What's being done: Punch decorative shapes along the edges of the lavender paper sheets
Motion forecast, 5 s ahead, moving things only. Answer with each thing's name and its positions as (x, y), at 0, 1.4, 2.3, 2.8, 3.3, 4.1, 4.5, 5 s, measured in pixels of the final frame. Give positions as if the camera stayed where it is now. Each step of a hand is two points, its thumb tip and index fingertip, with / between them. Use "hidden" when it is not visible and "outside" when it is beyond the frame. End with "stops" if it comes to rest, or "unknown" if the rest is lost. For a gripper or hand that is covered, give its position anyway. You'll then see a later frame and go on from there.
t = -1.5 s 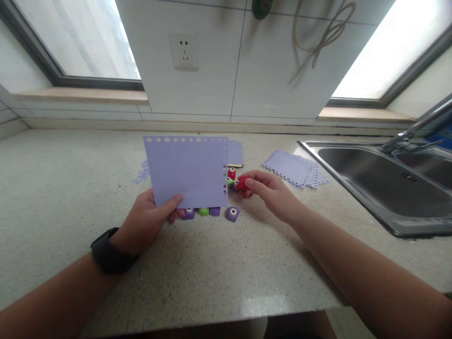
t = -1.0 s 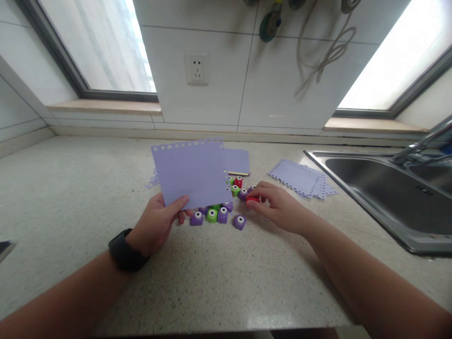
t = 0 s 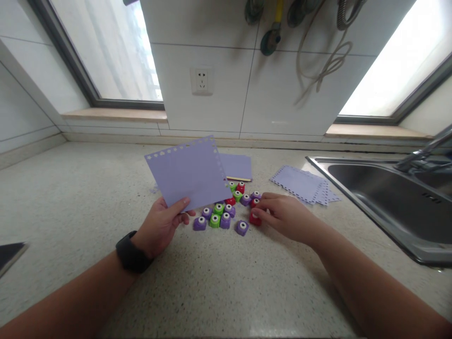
lavender paper sheet with punched edges: (189, 175) (191, 176) (198, 182) (213, 211) (226, 204) (209, 164) (203, 148) (207, 178)
green craft punch: (237, 196) (238, 195) (251, 186) (265, 188) (279, 186) (278, 184) (282, 170) (277, 187)
left hand: (191, 199)/(188, 194) (192, 199)/(187, 192) (206, 205)/(203, 198) (214, 195)/(211, 175) (220, 191)/(212, 168) unknown
right hand: (254, 209)/(258, 218) (247, 197)/(240, 193) (254, 182)/(253, 187) (270, 180)/(266, 185) (297, 183)/(282, 181) (293, 191)/(282, 177) (281, 178)/(278, 165) (270, 196)/(275, 181)

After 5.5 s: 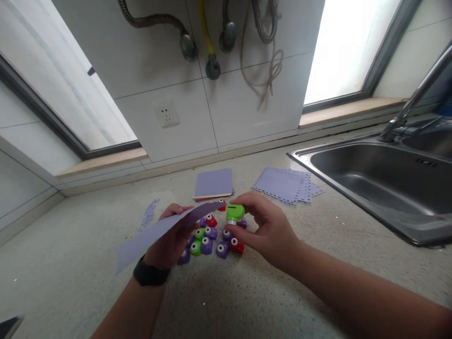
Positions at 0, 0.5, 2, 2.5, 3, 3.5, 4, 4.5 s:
lavender paper sheet with punched edges: (167, 229) (167, 233) (156, 266) (171, 228) (183, 199) stops
green craft punch: (235, 213) (234, 215) (233, 230) (231, 219) (230, 215) (230, 214) stops
left hand: (190, 215)/(180, 215) (189, 215)/(181, 215) (163, 234)/(173, 223) (177, 220)/(179, 214) (183, 214)/(178, 204) (183, 215)/(180, 215) stops
right hand: (227, 227)/(230, 208) (226, 229)/(229, 209) (225, 243)/(227, 222) (223, 234)/(225, 214) (224, 226)/(225, 214) (230, 214)/(227, 215) (232, 210)/(230, 210) (231, 210)/(229, 210)

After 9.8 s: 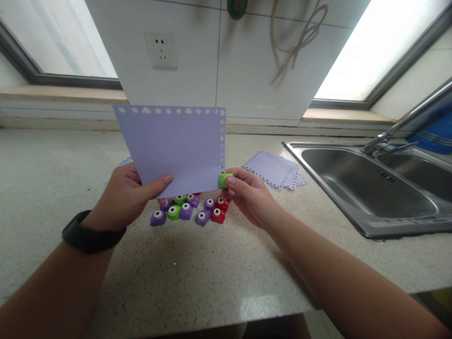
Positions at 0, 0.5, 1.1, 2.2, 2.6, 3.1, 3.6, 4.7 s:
lavender paper sheet with punched edges: (176, 152) (175, 151) (174, 150) (176, 151) (176, 151) (176, 154) (175, 155) (165, 141)
green craft punch: (225, 180) (224, 179) (228, 178) (224, 180) (225, 180) (228, 180) (226, 181) (236, 171)
left hand: (174, 179)/(172, 172) (172, 177)/(170, 169) (173, 176)/(169, 173) (174, 177)/(171, 175) (173, 178)/(172, 171) (177, 179)/(175, 169) (175, 180)/(172, 176) (167, 165)/(163, 159)
right hand: (225, 178)/(223, 178) (225, 178)/(223, 179) (228, 175)/(225, 176) (224, 179)/(222, 180) (224, 179)/(222, 180) (225, 179)/(222, 182) (220, 181)/(219, 181) (234, 165)/(234, 172)

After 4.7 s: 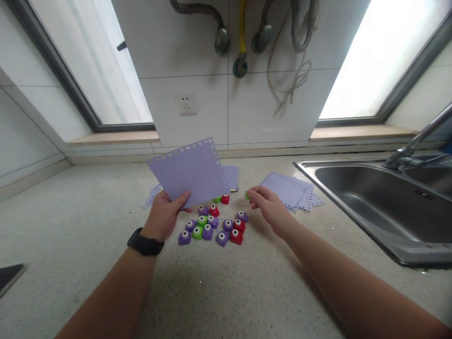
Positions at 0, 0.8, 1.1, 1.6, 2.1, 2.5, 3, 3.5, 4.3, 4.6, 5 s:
lavender paper sheet with punched edges: (191, 173) (178, 171) (178, 170) (187, 172) (210, 184) (217, 203) (214, 217) (209, 207) (176, 241) (175, 239) (170, 230)
green craft punch: (249, 195) (247, 206) (247, 208) (249, 210) (249, 210) (249, 210) (249, 210) (249, 210) (247, 205) (243, 205) (247, 206)
left hand: (192, 192)/(189, 187) (188, 187)/(182, 178) (187, 186)/(179, 175) (197, 191)/(190, 178) (210, 201)/(208, 188) (185, 201)/(200, 208) (204, 211)/(208, 207) (200, 201)/(203, 199) (165, 232)/(172, 230) (164, 232)/(170, 230) (162, 228)/(163, 223)
right hand: (247, 190)/(247, 196) (245, 203)/(247, 207) (247, 203)/(247, 208) (244, 196)/(242, 199) (242, 195)/(242, 200) (250, 189)/(249, 194) (246, 193)/(242, 198) (250, 194)/(245, 194) (244, 206)/(242, 203) (243, 198)/(243, 196) (237, 207)/(233, 208)

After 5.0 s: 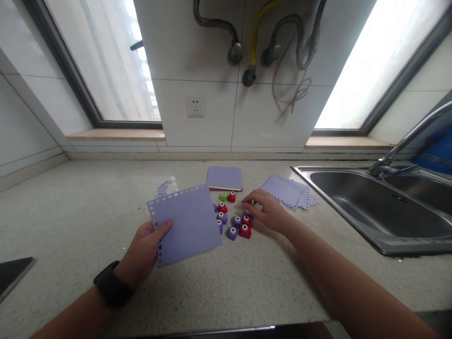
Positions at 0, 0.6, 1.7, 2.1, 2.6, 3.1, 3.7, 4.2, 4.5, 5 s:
lavender paper sheet with punched edges: (185, 224) (191, 233) (202, 248) (200, 249) (199, 251) (198, 248) (195, 249) stops
purple craft punch: (236, 221) (236, 221) (239, 206) (240, 212) (240, 211) (244, 219) (248, 223) (248, 225) (246, 227) (247, 229)
left hand: (178, 222)/(178, 218) (186, 227)/(186, 227) (192, 237)/(192, 243) (191, 239)/(190, 244) (187, 240)/(188, 243) (187, 245)/(190, 243) (188, 242)/(191, 240) (186, 241)/(188, 241) (187, 241)/(190, 239) (190, 242)/(191, 238)
right hand: (246, 205)/(242, 206) (238, 223)/(230, 221) (244, 206)/(242, 204) (241, 217)/(243, 209) (241, 215)/(245, 209) (245, 234)/(249, 210) (249, 238)/(253, 211) (248, 240)/(253, 214) (247, 244)/(252, 215) (249, 245)/(253, 218)

